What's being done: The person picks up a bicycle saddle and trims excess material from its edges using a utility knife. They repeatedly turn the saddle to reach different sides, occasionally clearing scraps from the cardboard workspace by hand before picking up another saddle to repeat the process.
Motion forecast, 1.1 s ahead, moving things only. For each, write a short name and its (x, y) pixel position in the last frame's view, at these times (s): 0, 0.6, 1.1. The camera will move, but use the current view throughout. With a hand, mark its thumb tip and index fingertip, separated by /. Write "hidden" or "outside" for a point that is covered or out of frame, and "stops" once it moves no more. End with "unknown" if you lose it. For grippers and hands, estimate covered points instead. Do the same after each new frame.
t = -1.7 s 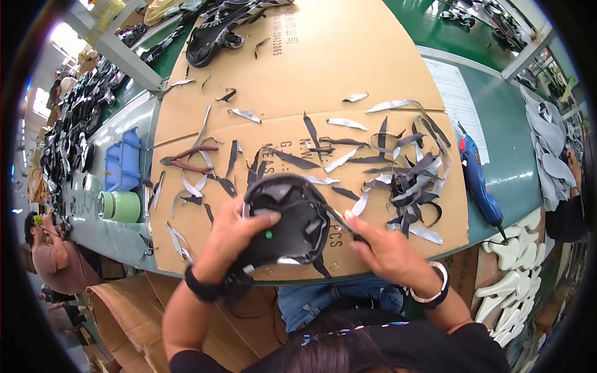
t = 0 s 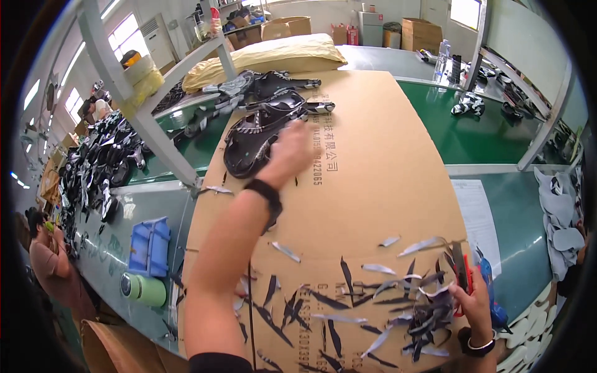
black bicycle saddle: (254, 145) (203, 155) (209, 147)
red utility knife: (463, 273) (453, 281) (428, 299)
left hand: (320, 154)/(314, 127) (200, 125)/(195, 113) (363, 301)/(358, 265)
right hand: (451, 288)/(459, 269) (444, 297)/(451, 283) (422, 316)/(427, 298)

